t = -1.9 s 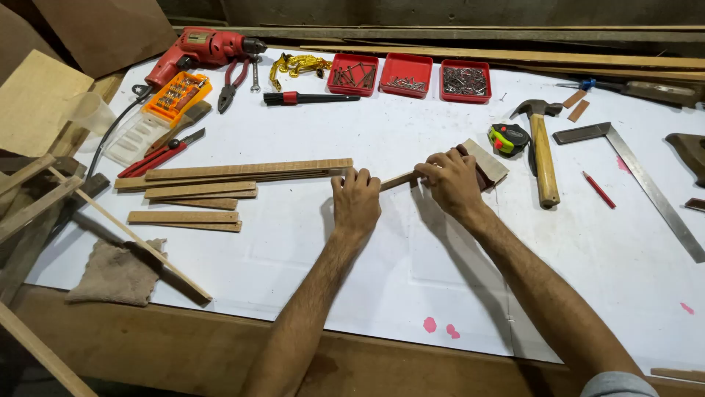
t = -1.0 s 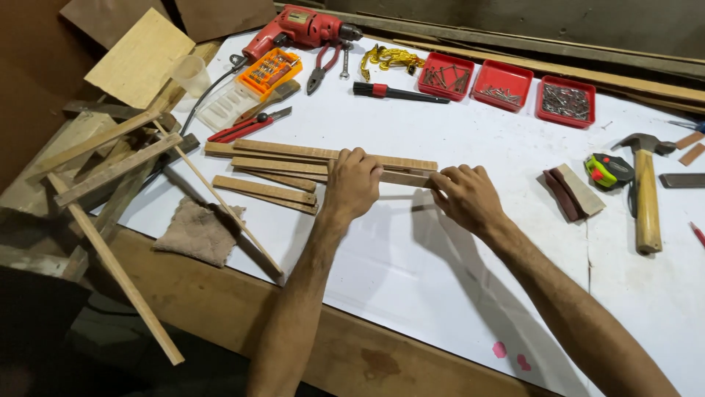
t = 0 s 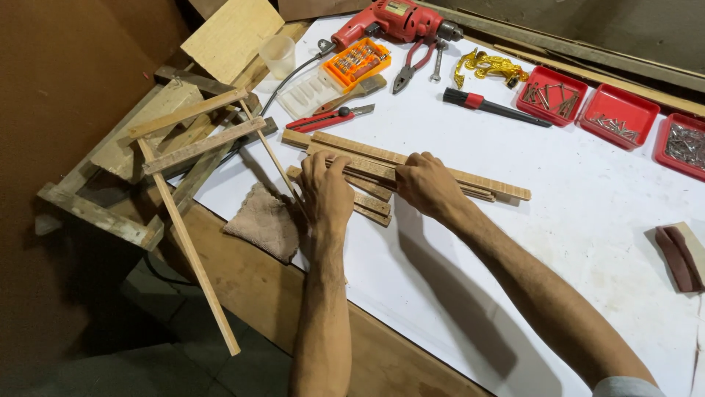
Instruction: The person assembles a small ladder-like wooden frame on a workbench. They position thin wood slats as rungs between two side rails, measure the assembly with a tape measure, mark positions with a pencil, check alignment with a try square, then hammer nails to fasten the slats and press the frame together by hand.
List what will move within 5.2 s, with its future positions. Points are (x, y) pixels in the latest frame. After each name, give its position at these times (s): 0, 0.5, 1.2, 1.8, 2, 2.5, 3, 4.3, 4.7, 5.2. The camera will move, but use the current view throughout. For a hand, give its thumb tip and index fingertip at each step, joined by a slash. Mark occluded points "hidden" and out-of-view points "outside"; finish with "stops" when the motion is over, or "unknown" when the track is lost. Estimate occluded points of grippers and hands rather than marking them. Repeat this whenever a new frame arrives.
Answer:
ladder-like wooden frame: (204, 147) (204, 147) (204, 147) (208, 146) (218, 132) (421, 95) (634, 185) (623, 192) stops
left hand: (340, 181)/(347, 163) (361, 182)/(364, 169) (386, 189)/(384, 178) (224, 225)/(188, 212) (223, 222)/(197, 202) (385, 184)/(375, 162) (559, 241)/(551, 208) (489, 205)/(489, 195) (365, 171)/(368, 167) (364, 180)/(363, 168)
right hand: (397, 179)/(405, 184) (395, 186)/(397, 180) (413, 201)/(407, 191) (304, 219)/(307, 207) (315, 214)/(314, 205) (483, 216)/(487, 207) (640, 317)/(651, 324) (533, 234)/(539, 235) (404, 209)/(403, 200) (386, 208)/(390, 199)

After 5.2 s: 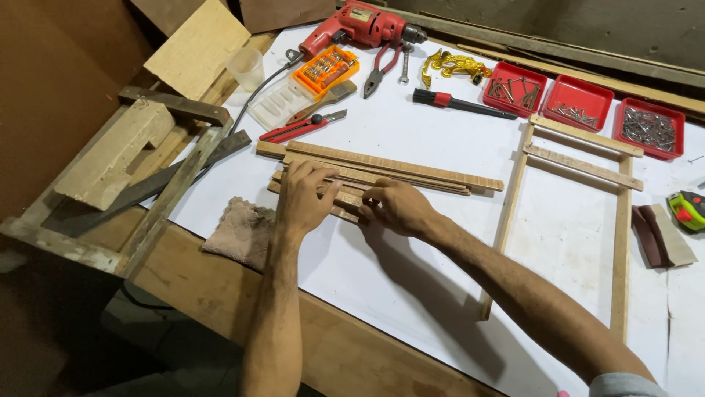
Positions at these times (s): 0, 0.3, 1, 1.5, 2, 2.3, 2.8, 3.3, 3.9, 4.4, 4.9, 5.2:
short wooden slat: (329, 192) (359, 201) (567, 234) (575, 242) (557, 234) (559, 241) stops
black and green tape measure: (689, 211) (689, 211) (689, 211) (689, 211) (689, 211) (689, 211) (701, 203) (680, 241) (634, 277) (642, 226) (627, 245) (621, 255)
left hand: (338, 184)/(336, 172) (369, 218)/(364, 198) (552, 243)/(555, 227) (562, 252)/(560, 232) (630, 277)/(637, 258) (682, 258)/(686, 241) (704, 217)/(691, 200) (655, 228)/(649, 214) (633, 194)/(619, 179) (615, 203)/(615, 194) (609, 209)/(619, 192) (610, 213)/(612, 190)
right hand: (363, 210)/(366, 201) (398, 218)/(403, 209) (594, 256)/(593, 244) (608, 263)/(610, 249) (680, 279)/(685, 260) outside (681, 218)/outside (663, 258)/(682, 210) (644, 257)/(620, 261) (659, 197)/(627, 218) (623, 227)/(618, 246) (618, 244)/(622, 231)

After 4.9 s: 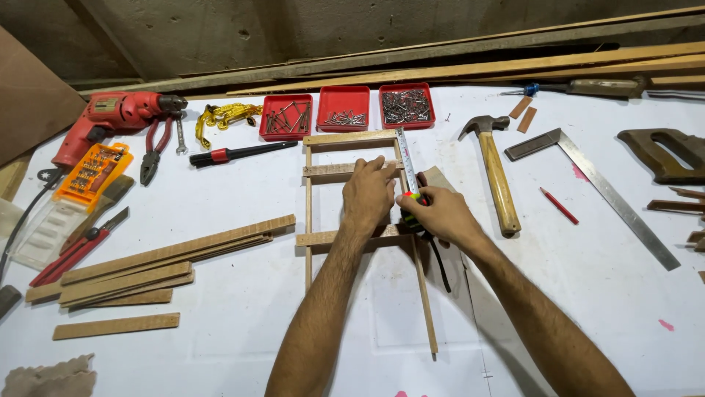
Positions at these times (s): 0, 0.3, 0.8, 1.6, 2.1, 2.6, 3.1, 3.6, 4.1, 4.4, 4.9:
black and green tape measure: (413, 211) (416, 220) (415, 219) (412, 221) (421, 217) (468, 217) (521, 224) (497, 224) (337, 228) (291, 228) (289, 227)
red pencil: (560, 205) (560, 205) (560, 205) (560, 205) (560, 205) (560, 205) (560, 205) (563, 188) (353, 194) (309, 193) (309, 148)
left hand: (393, 183)/(394, 165) (397, 185)/(390, 165) (402, 183)/(395, 178) (403, 180)/(396, 178) (403, 181)/(392, 181) (457, 190)/(466, 195) (534, 218)/(527, 213) (493, 206)/(496, 199) (336, 207)/(321, 198) (296, 212)/(282, 203) (296, 214)/(290, 202)
right hand: (399, 199)/(412, 213) (404, 214)/(413, 196) (401, 209)/(408, 194) (400, 213)/(409, 200) (412, 207)/(412, 198) (471, 197)/(475, 187) (553, 218)/(538, 222) (569, 193)/(572, 192) (342, 207)/(353, 217) (301, 204)/(311, 215) (296, 161)/(306, 171)

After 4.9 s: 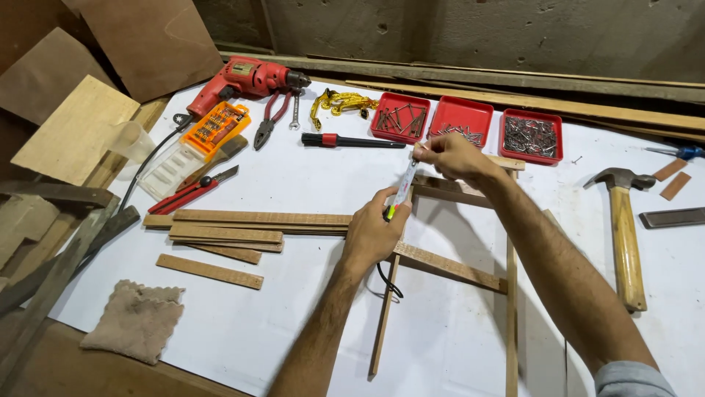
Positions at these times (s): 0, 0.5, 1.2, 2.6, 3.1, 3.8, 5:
black and green tape measure: (390, 215) (390, 216) (388, 229) (401, 240) (406, 241) (409, 239) (419, 245)
red pencil: (430, 144) (416, 133) (410, 135) (406, 130) (406, 142) stops
left hand: (408, 205)/(398, 192) (404, 204)/(397, 200) (400, 216)/(400, 209) (410, 222)/(401, 208) (416, 220)/(400, 208) (422, 221)/(404, 196) (411, 210)/(406, 225)
right hand: (413, 153)/(418, 166) (407, 138)/(421, 148) (403, 140)/(413, 145) (399, 136)/(409, 140) (400, 150)/(403, 137) (403, 146)/(407, 134) (402, 152)/(408, 139)

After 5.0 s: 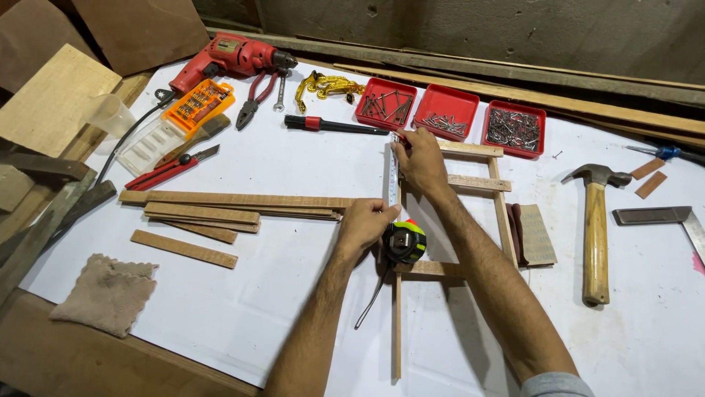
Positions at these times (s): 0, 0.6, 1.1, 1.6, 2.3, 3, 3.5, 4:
red pencil: (402, 137) (407, 134) (427, 149) (430, 159) (434, 174) (426, 185) (428, 190) (440, 184)
right hand: (392, 146)/(399, 133) (399, 142)/(402, 132) (417, 153)/(422, 146) (416, 158)/(421, 147) (433, 174)/(425, 172) (416, 186)/(411, 187) (417, 191)/(413, 193) (427, 186)/(420, 188)

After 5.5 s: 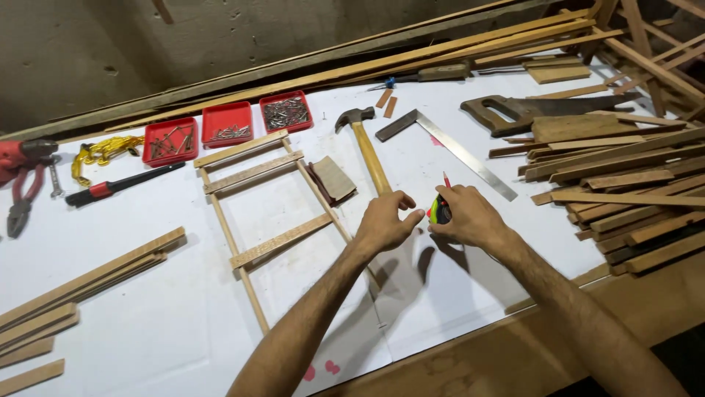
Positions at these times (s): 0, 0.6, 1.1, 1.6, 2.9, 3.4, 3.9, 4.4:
black and green tape measure: (441, 212) (448, 177) (447, 187) stops
red pencil: (447, 182) (455, 127) (462, 116) (445, 94) (429, 142) (399, 114) (290, 162) (279, 181)
metal try square: (456, 148) (456, 148) (442, 136) (426, 120) (345, 169) (343, 169) (277, 196) (272, 212)
folded sandpaper: (333, 180) (333, 180) (333, 180) (333, 180) (402, 137) (406, 148) stops
left hand: (421, 214)/(410, 206) (432, 149)/(422, 141) (412, 134)/(414, 114) (393, 126)/(381, 104) (282, 181)/(270, 184) (293, 177)/(280, 180) (236, 224)/(209, 219) (233, 235)/(197, 231)
right hand: (432, 229)/(439, 191) (440, 158)/(446, 136) (448, 139)/(456, 133) (431, 126)/(436, 112) (398, 128)/(406, 128) (385, 135)/(393, 130) (296, 197)/(290, 181) (283, 215)/(279, 198)

